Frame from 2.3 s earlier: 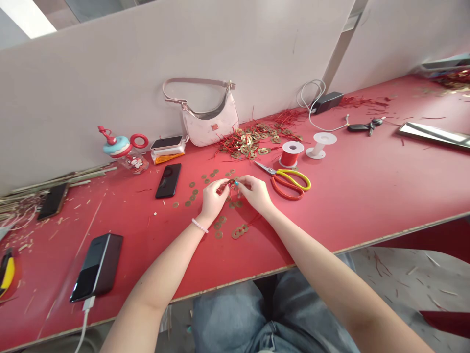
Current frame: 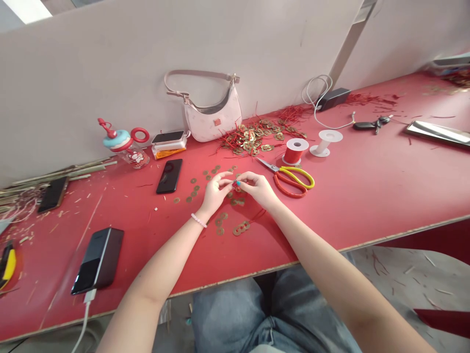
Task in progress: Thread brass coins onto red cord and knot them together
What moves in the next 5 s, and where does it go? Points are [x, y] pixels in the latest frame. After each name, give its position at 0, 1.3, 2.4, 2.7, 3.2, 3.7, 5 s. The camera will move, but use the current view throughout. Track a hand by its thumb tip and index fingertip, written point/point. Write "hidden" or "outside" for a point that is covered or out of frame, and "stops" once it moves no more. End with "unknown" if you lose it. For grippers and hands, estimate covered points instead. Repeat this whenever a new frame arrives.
red cord: [235, 185] [191, 137] [145, 149] [192, 172] [227, 196] [211, 189] [212, 190]
chain of brass coins: [242, 228] [242, 228] [243, 217] stops
left hand: [235, 183]/[232, 174] [138, 70]/[148, 75] [25, 67]/[37, 64] [152, 107]/[156, 110] [219, 188]/[221, 187] [185, 181]/[187, 182] [198, 183]/[202, 183]
right hand: [237, 183]/[236, 183] [234, 194]/[232, 196] [232, 207]/[228, 213] [233, 198]/[227, 197] [243, 186]/[237, 185] [240, 196]/[238, 191] [228, 218]/[226, 217]

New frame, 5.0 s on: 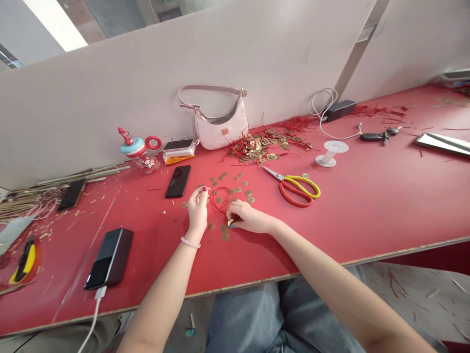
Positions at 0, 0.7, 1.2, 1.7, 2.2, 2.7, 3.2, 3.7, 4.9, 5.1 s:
red cord: [219, 196] [222, 190] [222, 190] [245, 190] [245, 189] [244, 189] [228, 190] [240, 200] [230, 190] [230, 189]
brass coin: [230, 223] [230, 201] [233, 199] [220, 200] [220, 200] [220, 200] hidden hidden hidden hidden
brass coin: hidden hidden hidden [225, 228] [228, 225] [229, 223] [237, 207] [233, 202] [237, 195] [237, 195]
left hand: [206, 189]/[209, 189] [227, 202]/[229, 200] [230, 204]/[232, 200] [223, 232]/[228, 224] [233, 230]/[231, 225] [230, 223]/[229, 224] [237, 211]/[239, 210] [231, 204]/[232, 201] [225, 202]/[224, 195] [225, 201]/[228, 198]
right hand: [234, 224]/[232, 223] [234, 200]/[231, 198] [239, 195]/[238, 195] [280, 169]/[280, 170] [274, 171]/[272, 173] [266, 175]/[267, 175] [236, 200]/[236, 201] [243, 190]/[245, 192] [240, 192]/[242, 196] [239, 193]/[241, 196]

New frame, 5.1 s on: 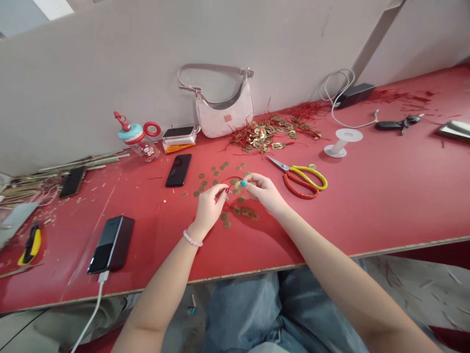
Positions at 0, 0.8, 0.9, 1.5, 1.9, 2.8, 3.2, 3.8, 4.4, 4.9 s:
brass coin: [239, 185] [236, 190] [236, 189] [235, 190] [233, 191] [229, 188] [229, 188] stops
right hand: [242, 183]/[244, 186] [238, 187]/[240, 189] [238, 187]/[240, 189] [237, 188]/[240, 190] [237, 190]/[237, 191] [241, 198]/[241, 193] [242, 199]/[241, 194] [244, 200]/[241, 191] [239, 194]/[237, 186] [237, 194]/[237, 191]

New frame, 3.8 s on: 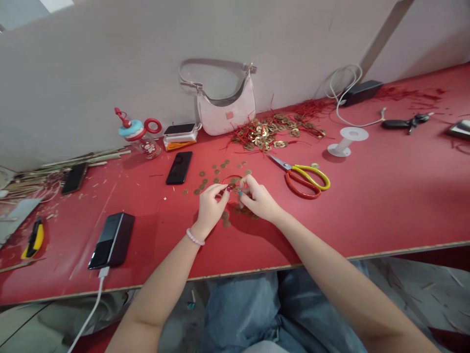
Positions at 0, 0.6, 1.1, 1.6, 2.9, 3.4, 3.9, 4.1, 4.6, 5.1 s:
red cord: [232, 177] [232, 178] [232, 177] [232, 178] [233, 178] [233, 179] [232, 179] [232, 180] [233, 169] [192, 94]
left hand: [228, 190]/[231, 187] [230, 192]/[234, 189] [230, 189]/[232, 187] [229, 190]/[230, 189] [235, 194]/[235, 194] [236, 196]/[235, 197] [239, 199]/[241, 198] [240, 198]/[242, 200] [234, 138]/[234, 139] unknown
right hand: [244, 199]/[242, 190] [240, 193]/[237, 184] [238, 192]/[238, 190] [239, 189]/[236, 190] [237, 191]/[233, 192] [237, 193]/[234, 192] [238, 194]/[237, 194] [238, 193]/[237, 192] [243, 186]/[243, 180] [243, 192]/[235, 188]

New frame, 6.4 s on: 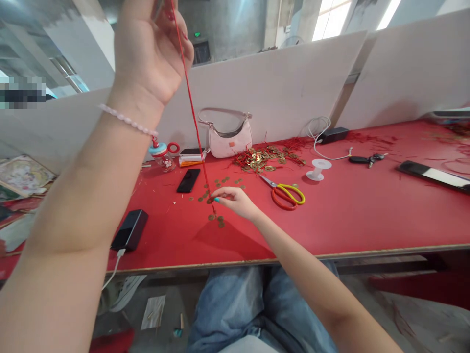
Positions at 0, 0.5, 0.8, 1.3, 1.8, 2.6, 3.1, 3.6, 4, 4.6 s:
red cord: [194, 116] [199, 119] [196, 116] [205, 116] [225, 144] [243, 168] [241, 175] [229, 203] [230, 199] [233, 160]
chain of brass coins: [214, 206] [218, 199] [217, 210] [231, 210] [238, 213] [235, 212] [235, 212] [231, 218] [233, 212] [227, 216]
left hand: outside outside outside outside [222, 88]/[222, 89] [247, 147]/[247, 152] [240, 138]/[243, 140] [129, 65]/[134, 74] [142, 61]/[142, 66] [241, 71]/[250, 77]
right hand: [217, 199]/[212, 197] [215, 196]/[213, 188] [218, 199]/[216, 199] [231, 205]/[230, 205] [247, 193]/[245, 189] [247, 145]/[245, 143] [259, 133]/[257, 134] [380, 65]/[383, 66] [388, 37]/[392, 36] [243, 68]/[245, 67]

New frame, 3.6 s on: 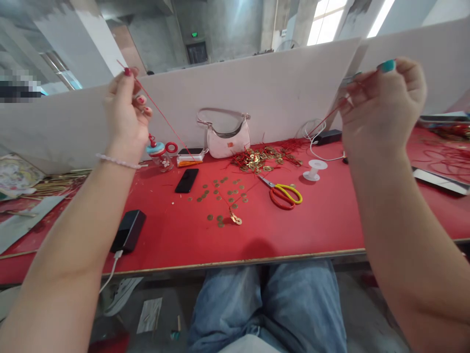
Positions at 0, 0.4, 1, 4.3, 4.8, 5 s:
red cord: [230, 203] [232, 199] [235, 160] [264, 207] [252, 204] [248, 201]
chain of brass coins: [234, 217] [237, 211] [231, 215] [263, 216] [249, 211] [247, 208]
left hand: [131, 62]/[135, 72] [145, 59]/[144, 64] [245, 72]/[254, 79] [143, 80]/[137, 72] [185, 117]/[184, 112] [204, 121]/[206, 122]
right hand: [376, 71]/[378, 72] [385, 44]/[389, 44] [247, 69]/[250, 68] unknown

